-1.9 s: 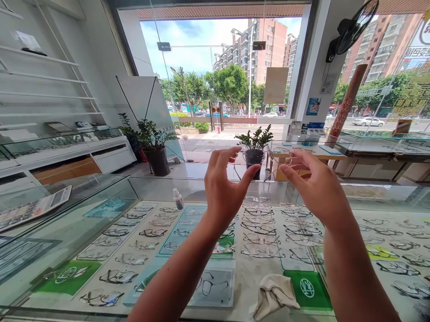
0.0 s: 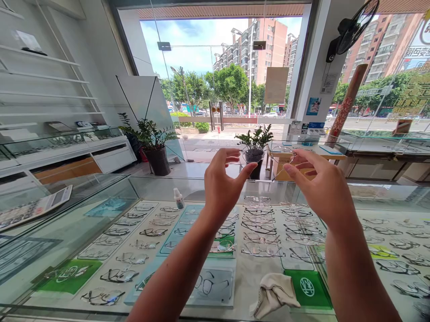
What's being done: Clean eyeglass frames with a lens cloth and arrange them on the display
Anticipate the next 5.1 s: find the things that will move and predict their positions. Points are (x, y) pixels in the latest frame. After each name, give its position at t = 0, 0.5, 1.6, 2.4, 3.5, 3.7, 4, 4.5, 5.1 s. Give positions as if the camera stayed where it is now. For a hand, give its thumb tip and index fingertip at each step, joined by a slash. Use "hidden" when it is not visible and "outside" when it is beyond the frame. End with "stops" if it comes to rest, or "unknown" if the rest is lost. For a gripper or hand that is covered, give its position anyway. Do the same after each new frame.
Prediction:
right hand: (286, 165)/(291, 151) (287, 164)/(289, 150) (286, 166)/(288, 153) (287, 165)/(289, 153) (285, 166)/(287, 153) (282, 167)/(288, 154) (283, 167)/(289, 154) (281, 166)/(288, 155) (278, 168)/(285, 143)

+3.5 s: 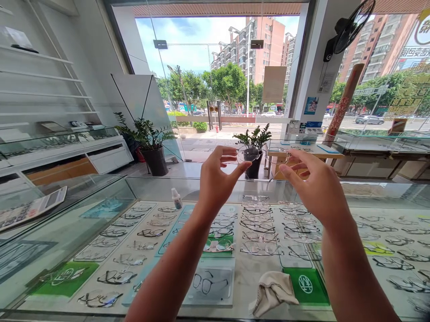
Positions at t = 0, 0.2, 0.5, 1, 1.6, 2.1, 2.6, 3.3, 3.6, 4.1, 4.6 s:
thin metal-framed eyeglasses: (264, 159) (265, 162) (264, 162) (262, 163) (260, 154) (247, 152) (251, 157) (255, 160) (256, 158) (255, 158) (259, 160)
left hand: (251, 162)/(237, 154) (255, 165)/(239, 155) (256, 166)/(239, 155) (258, 167)/(241, 156) (248, 161)/(234, 148) (242, 158)/(222, 147) (249, 161)/(226, 152) (255, 164)/(233, 155) (251, 162)/(232, 152) (252, 165)/(228, 154) (256, 167)/(237, 152)
right hand: (283, 165)/(285, 152) (280, 167)/(286, 153) (281, 166)/(287, 153) (279, 166)/(286, 154) (276, 167)/(283, 142) (265, 173)/(271, 143) (281, 154)/(276, 149) (282, 153)/(277, 154) (281, 156)/(279, 157) (284, 157)/(278, 153) (285, 159)/(280, 151)

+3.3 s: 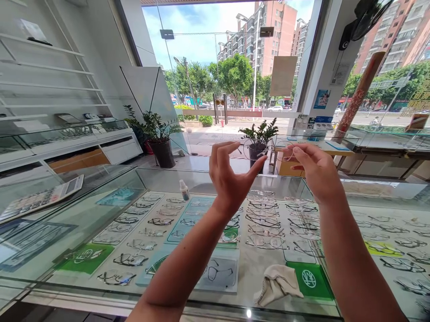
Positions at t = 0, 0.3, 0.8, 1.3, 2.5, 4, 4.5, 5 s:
thin metal-framed eyeglasses: (267, 152) (267, 151) (267, 150) (271, 153) (274, 164) (233, 191) (230, 201) (229, 209)
left hand: (264, 157)/(243, 147) (260, 155)/(241, 144) (261, 159)/(237, 146) (265, 161)/(246, 145) (272, 171)/(258, 143) (229, 192)/(231, 191) (229, 204)/(229, 200) (251, 189)/(247, 188)
right hand: (293, 147)/(287, 148) (293, 150)/(290, 151) (296, 151)/(289, 146) (297, 153)/(291, 145) (276, 168)/(275, 170) (277, 171)/(275, 170) (274, 174)/(274, 172) (280, 172)/(275, 172)

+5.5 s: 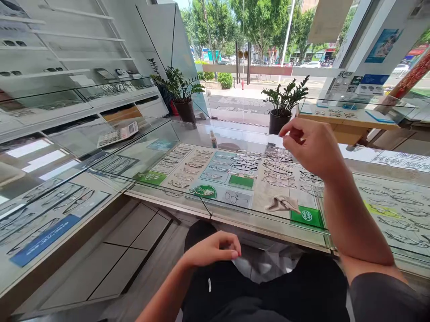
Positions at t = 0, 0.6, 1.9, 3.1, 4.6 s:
beige lens cloth: (282, 204) (281, 202) (232, 217) (202, 223) (194, 210)
left hand: (242, 260)/(238, 260) (243, 227)/(241, 232) (234, 205)/(235, 206) (187, 213)/(189, 209) (172, 203)/(172, 202)
right hand: (286, 140)/(281, 140) (276, 200)/(275, 195) (251, 217)/(253, 221) (224, 219)/(232, 221) (216, 199)/(217, 199)

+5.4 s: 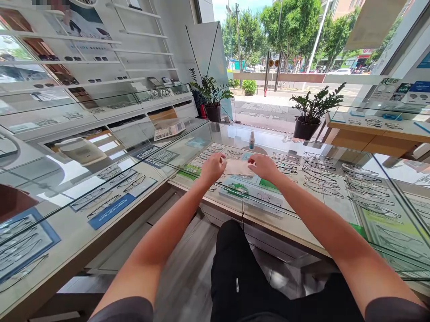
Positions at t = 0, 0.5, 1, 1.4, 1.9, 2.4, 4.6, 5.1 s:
shallow white drawer: hidden hidden hidden hidden (303, 255) (296, 247) (298, 254) (298, 254)
left hand: (226, 164)/(225, 160) (224, 175)/(227, 177) (243, 189)/(245, 175) (244, 188)/(248, 177) (245, 184)/(249, 178) (250, 181)/(248, 178) (250, 176)/(245, 171) (249, 175)/(245, 172)
right hand: (250, 166)/(249, 164) (257, 177)/(254, 182) (246, 189)/(249, 178) (252, 194)/(250, 189) (303, 250)/(305, 251) (325, 250)/(326, 256) outside (360, 173)/(360, 172)

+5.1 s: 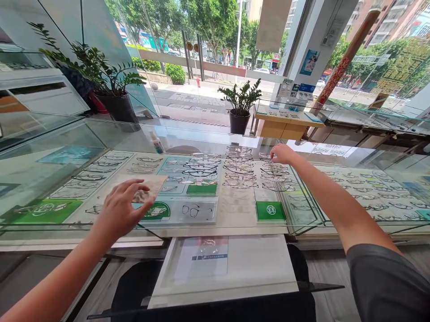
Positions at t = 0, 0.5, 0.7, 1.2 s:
dark-framed eyeglasses: (269, 157) (267, 154) (268, 150) (263, 260)
right hand: (274, 161)/(273, 160) (271, 158)/(273, 157) (273, 156)/(274, 154) (278, 263)/(277, 255)

